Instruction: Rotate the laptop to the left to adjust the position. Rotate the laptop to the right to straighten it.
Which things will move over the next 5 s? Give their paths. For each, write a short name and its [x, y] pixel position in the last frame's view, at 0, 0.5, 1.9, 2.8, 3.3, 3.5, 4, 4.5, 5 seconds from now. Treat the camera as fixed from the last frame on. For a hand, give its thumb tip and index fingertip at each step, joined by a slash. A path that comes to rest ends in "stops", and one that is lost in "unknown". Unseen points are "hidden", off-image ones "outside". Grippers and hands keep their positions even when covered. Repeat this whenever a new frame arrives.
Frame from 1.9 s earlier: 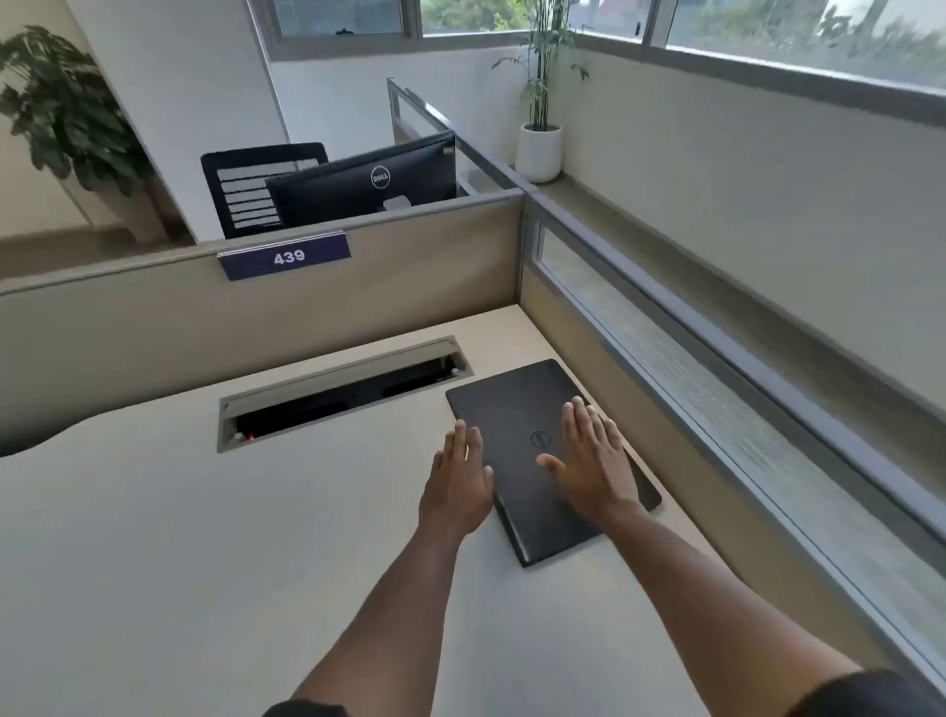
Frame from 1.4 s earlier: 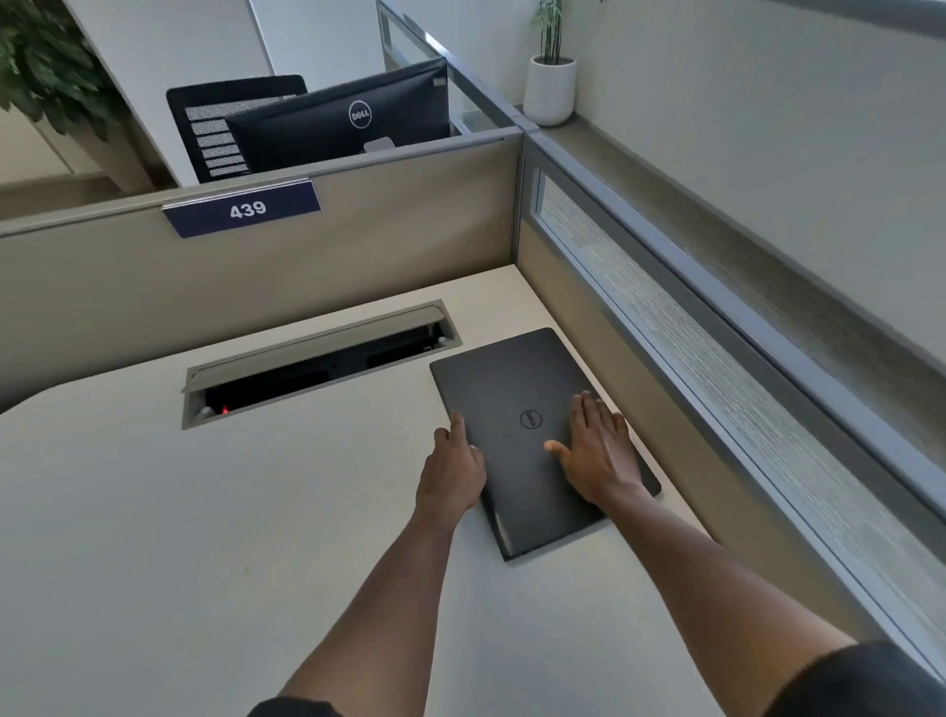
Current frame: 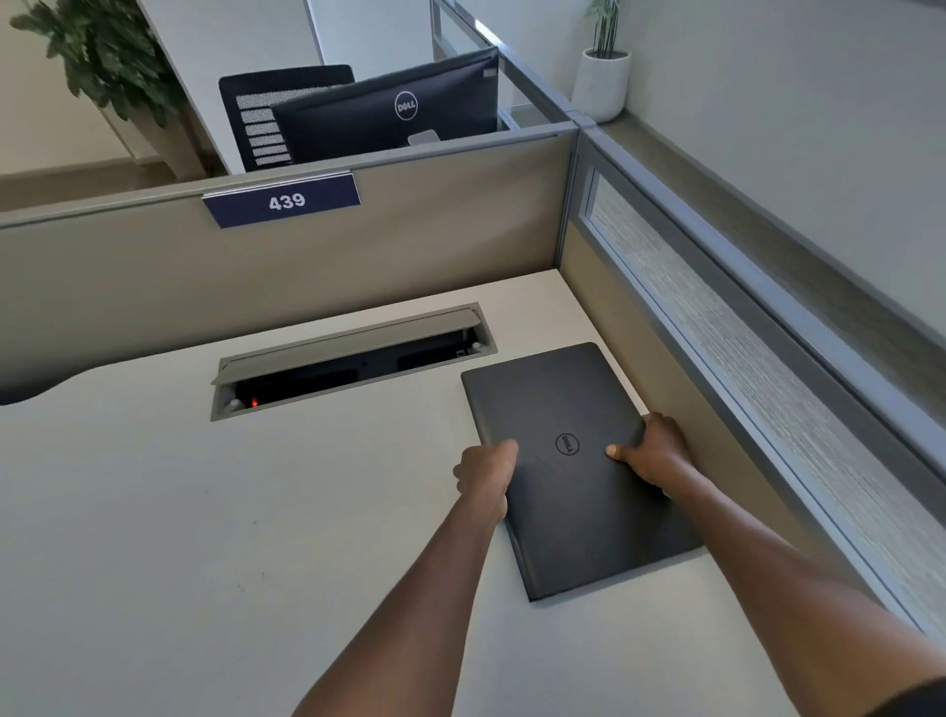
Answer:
dark gray Dell laptop: [568, 446] [490, 475] [315, 500] [299, 503] [297, 504] [295, 505] [285, 511] stops
left hand: [513, 456]/[505, 463] [433, 472]/[414, 482] [253, 493]/[227, 503] [306, 586]/[303, 598] [304, 582]/[312, 593] [304, 586]/[311, 595] [255, 618]/[261, 623] [214, 646]/[171, 616] [214, 634]/[178, 624]
right hand: [605, 453]/[637, 434] [534, 481]/[562, 465] [409, 484]/[407, 480] [331, 427]/[318, 431] [319, 429]/[311, 425] [321, 443]/[323, 426] [376, 506]/[384, 461] [413, 575]/[438, 500] [417, 563]/[438, 489]

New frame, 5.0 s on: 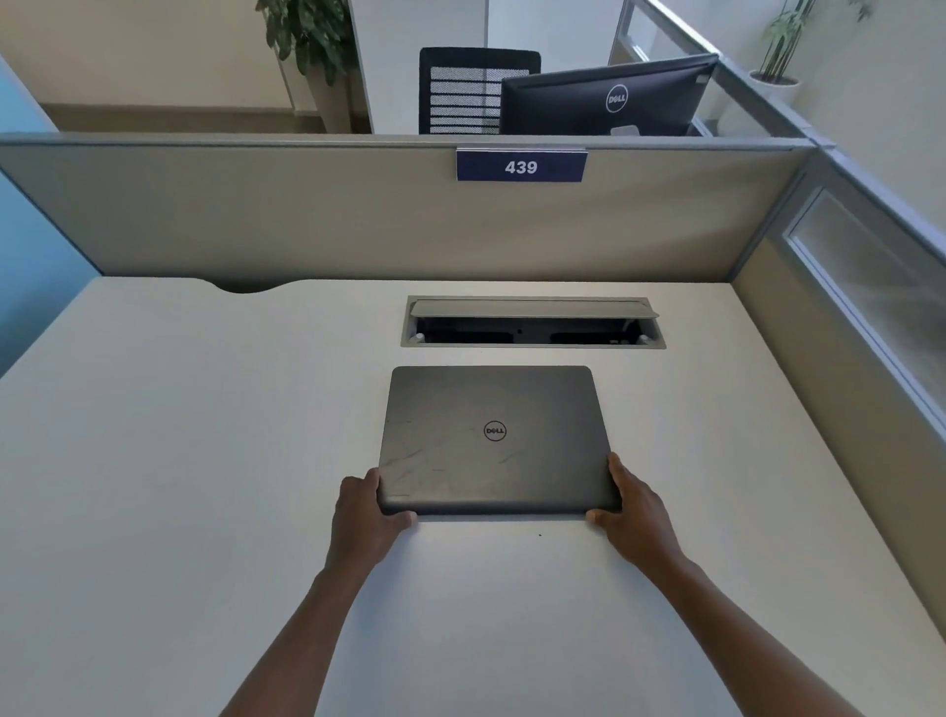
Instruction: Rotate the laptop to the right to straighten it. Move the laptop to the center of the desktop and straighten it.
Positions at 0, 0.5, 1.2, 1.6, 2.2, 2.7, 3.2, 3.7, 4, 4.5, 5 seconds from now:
dark gray Dell laptop: [495, 435] [496, 434] [494, 436] [497, 436] [500, 451] [485, 450] [488, 456] [486, 438] [487, 436] stops
left hand: [414, 519]/[386, 502] [509, 519]/[505, 537] [500, 502]/[502, 506] [502, 503]/[503, 507] [471, 497]/[457, 512] [425, 454]/[416, 460] [449, 397]/[432, 411] [491, 384]/[473, 377] [499, 390]/[493, 368] [508, 394]/[505, 374] [504, 414]/[497, 376]
right hand: [589, 515]/[613, 456] [540, 405]/[545, 377] [500, 391]/[497, 366] [506, 391]/[504, 366] [533, 410]/[542, 393] [542, 439]/[560, 429] [536, 500]/[559, 505] [514, 514]/[510, 520] [501, 511]/[499, 519] stops

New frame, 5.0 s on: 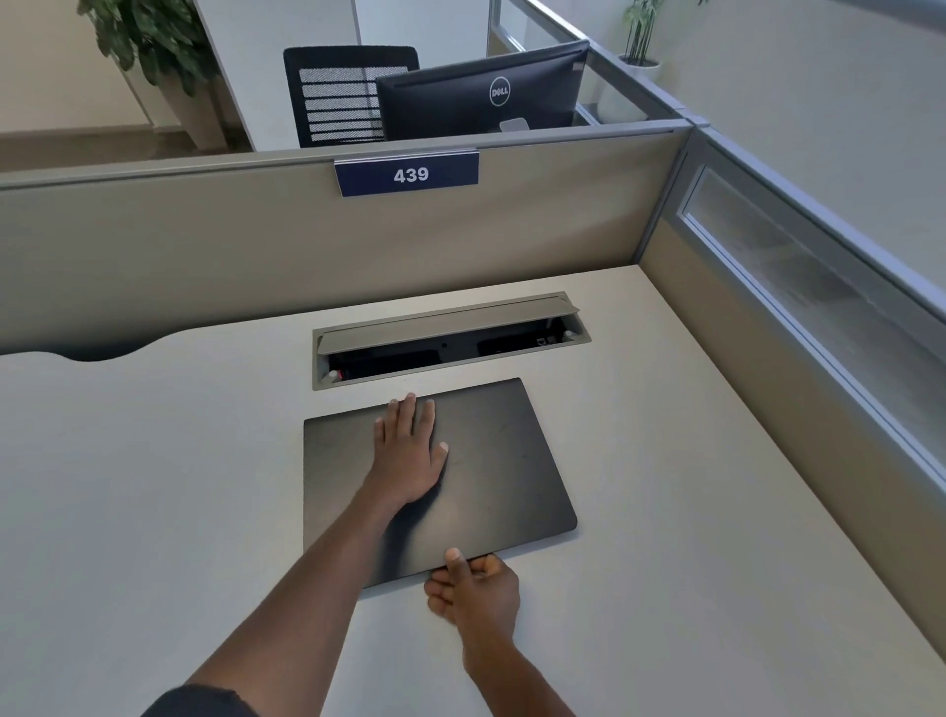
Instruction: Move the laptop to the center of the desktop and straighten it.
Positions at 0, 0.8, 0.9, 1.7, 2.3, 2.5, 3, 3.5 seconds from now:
left hand: [440, 447]/[426, 406] [354, 602]/[306, 559] [359, 600]/[312, 563] [347, 590]/[313, 560] [353, 594]/[314, 563] [396, 576]/[343, 509] [420, 518]/[399, 474] [415, 523]/[398, 477]
right hand: [451, 554]/[449, 576] [545, 546]/[571, 513] [547, 543]/[560, 510] [559, 542]/[562, 534] [558, 538]/[560, 524] [552, 506]/[560, 476] [452, 518]/[463, 467] [457, 522]/[465, 470]

